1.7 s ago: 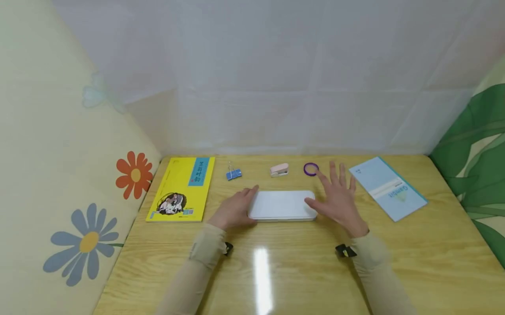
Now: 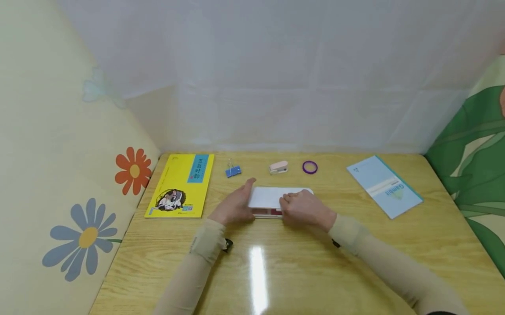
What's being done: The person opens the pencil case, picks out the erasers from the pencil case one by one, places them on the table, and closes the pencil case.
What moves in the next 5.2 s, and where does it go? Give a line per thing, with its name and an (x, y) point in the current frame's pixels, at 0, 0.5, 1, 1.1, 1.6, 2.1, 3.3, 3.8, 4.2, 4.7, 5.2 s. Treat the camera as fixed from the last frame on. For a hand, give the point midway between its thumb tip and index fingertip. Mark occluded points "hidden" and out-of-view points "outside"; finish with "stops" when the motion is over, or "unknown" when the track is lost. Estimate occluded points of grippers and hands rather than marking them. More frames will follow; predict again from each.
white pencil case: (281, 201) (281, 202) (281, 196) (280, 195) stops
magenta-pink eraser: hidden (258, 194) (258, 194) (258, 194) (258, 194) (258, 194) (256, 194) (261, 188) (303, 182) (336, 189) (335, 189)
right hand: (269, 206) (267, 188) (269, 169) (271, 168) (276, 170) (274, 169) (244, 191) (251, 189) (292, 183) (323, 188) (321, 189)

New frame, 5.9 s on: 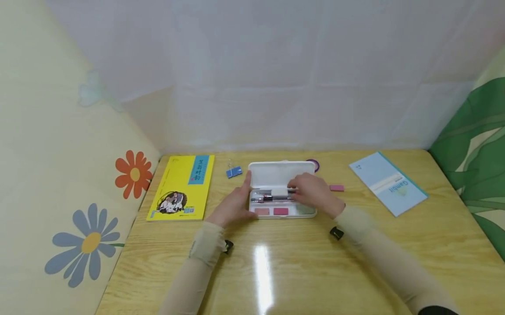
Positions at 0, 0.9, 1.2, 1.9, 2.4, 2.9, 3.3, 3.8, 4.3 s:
white eraser: (279, 192) (278, 192) (280, 189) (346, 180) (357, 188) stops
right hand: (274, 191) (267, 193) (269, 189) (332, 180) (344, 188) (341, 188) (328, 184) (290, 191) (284, 194)

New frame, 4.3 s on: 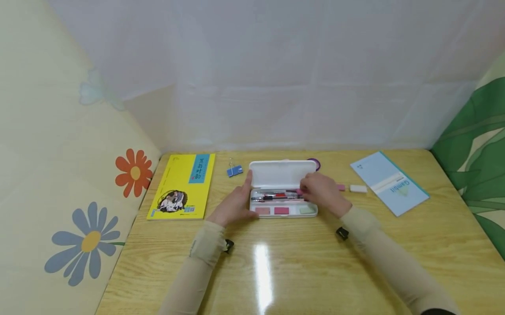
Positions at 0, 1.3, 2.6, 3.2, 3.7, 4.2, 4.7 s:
pink eraser: (303, 192) (324, 192) (340, 200) stops
right hand: (285, 193) (304, 192) (319, 198) (260, 206) (250, 211) (244, 208) (248, 206)

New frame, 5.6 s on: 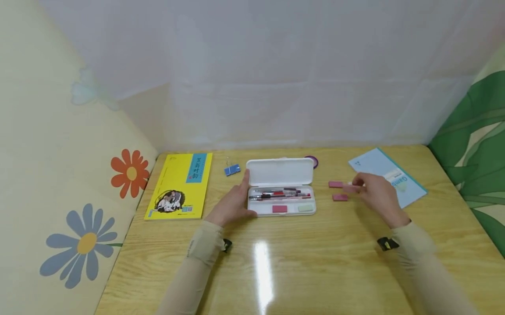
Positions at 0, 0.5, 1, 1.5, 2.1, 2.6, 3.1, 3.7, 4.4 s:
salmon-pink eraser: (351, 188) (362, 199) stops
deep pink eraser: (279, 209) (279, 209) (279, 209) (279, 209) (279, 209) (277, 209) (278, 207) (315, 199) (343, 210)
right hand: (335, 188) (347, 196) (344, 195) (297, 193) (266, 208) (263, 209) (264, 204) (302, 199) (326, 208)

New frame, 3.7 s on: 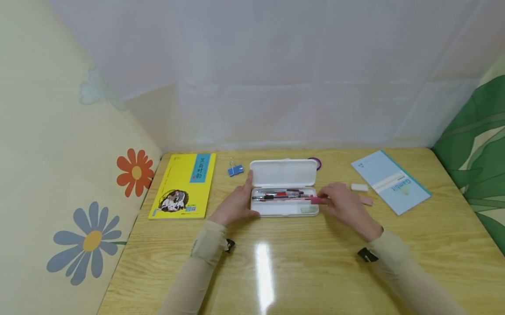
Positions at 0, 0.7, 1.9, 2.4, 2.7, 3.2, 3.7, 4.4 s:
deep pink eraser: (318, 200) (346, 212) stops
pale green eraser: (308, 209) (308, 209) (308, 209) (308, 209) (308, 209) (307, 208) (308, 207) (337, 206)
right hand: (304, 200) (329, 210) (329, 210) (317, 203) (300, 205) (293, 210) (293, 209) (323, 204)

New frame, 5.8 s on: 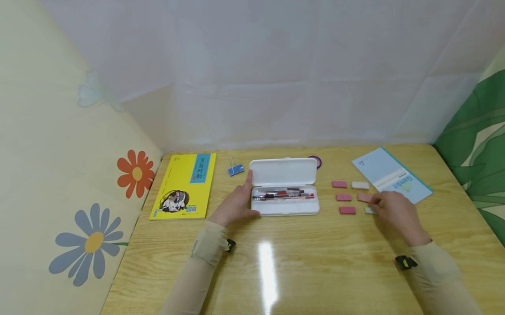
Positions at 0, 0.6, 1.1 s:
right hand: (350, 203) (295, 163) (292, 178)

